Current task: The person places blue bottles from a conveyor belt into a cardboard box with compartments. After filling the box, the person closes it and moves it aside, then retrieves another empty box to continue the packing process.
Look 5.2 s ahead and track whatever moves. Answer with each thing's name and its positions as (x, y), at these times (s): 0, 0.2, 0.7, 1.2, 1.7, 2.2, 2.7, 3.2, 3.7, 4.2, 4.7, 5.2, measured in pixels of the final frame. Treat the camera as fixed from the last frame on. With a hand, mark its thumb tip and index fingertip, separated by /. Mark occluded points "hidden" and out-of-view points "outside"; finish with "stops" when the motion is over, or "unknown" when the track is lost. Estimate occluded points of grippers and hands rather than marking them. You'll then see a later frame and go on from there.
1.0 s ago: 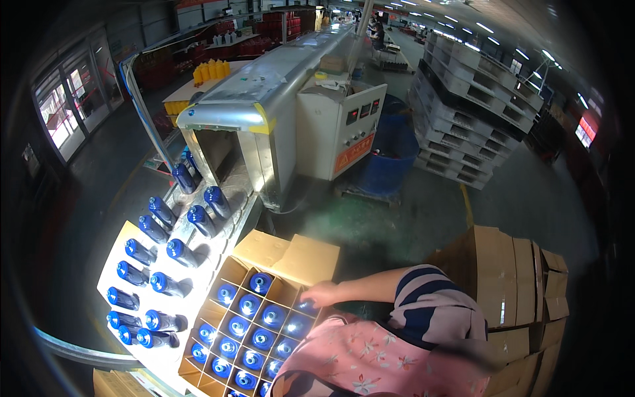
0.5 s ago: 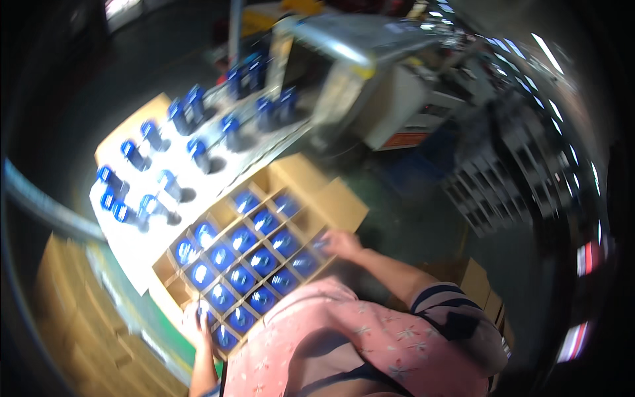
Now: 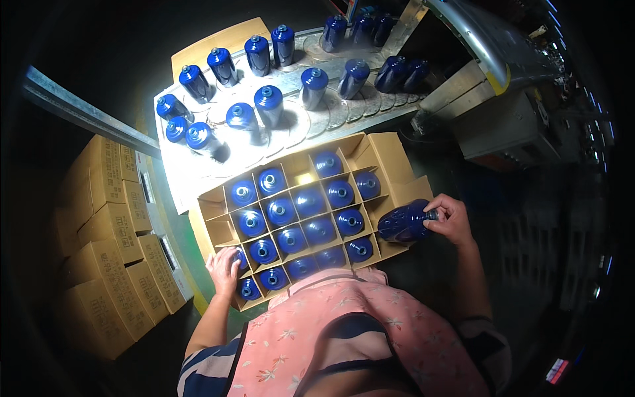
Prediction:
blue glossy bottle: (405, 222) (386, 189) (301, 33) (272, 53) (188, 113) stops
left hand: (239, 263)/(235, 253) (239, 265)/(235, 255) (235, 260)/(232, 252) (236, 260)/(234, 253) (234, 258)/(231, 251) (233, 267)/(229, 258) (234, 258)/(231, 248) (225, 273)/(221, 264) (232, 269)/(229, 259) (239, 273)/(236, 265) (195, 291)/(199, 283) (118, 264)/(121, 261)
right hand: (425, 225)/(428, 214) (409, 189)/(412, 177) (297, 10)/(302, 5) (257, 34)/(263, 30) (295, 73)/(293, 65) (285, 91)/(288, 83) (352, 101)/(356, 91) (375, 209)/(380, 202) (377, 209)/(381, 206) (387, 216)/(392, 209) (211, 305)/(210, 296) (180, 268)/(185, 266)

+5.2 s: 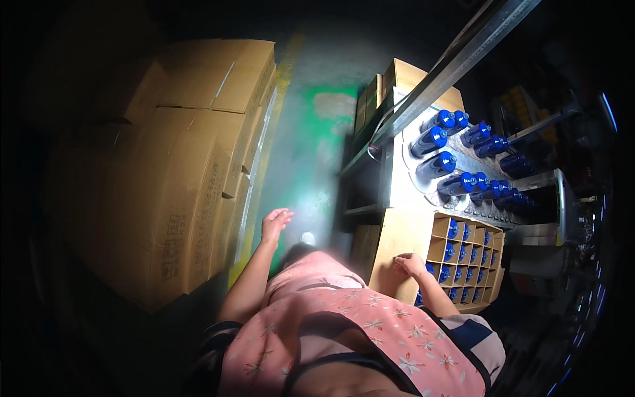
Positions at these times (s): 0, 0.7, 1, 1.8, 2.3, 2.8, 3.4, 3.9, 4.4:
left hand: (286, 212)/(289, 210) (238, 67)/(240, 71) (259, 17)/(259, 21) outside outside (424, 14)/(424, 15) (474, 68)/(473, 71) (494, 92)/(501, 95) (499, 94)/(506, 99)
right hand: (398, 257)/(398, 257) (330, 47)/(328, 49) (339, 20)/(338, 25) outside outside/(405, 2) (445, 24)/(445, 28) (461, 54)/(459, 58) (473, 61)/(471, 64) (471, 59)/(469, 62)

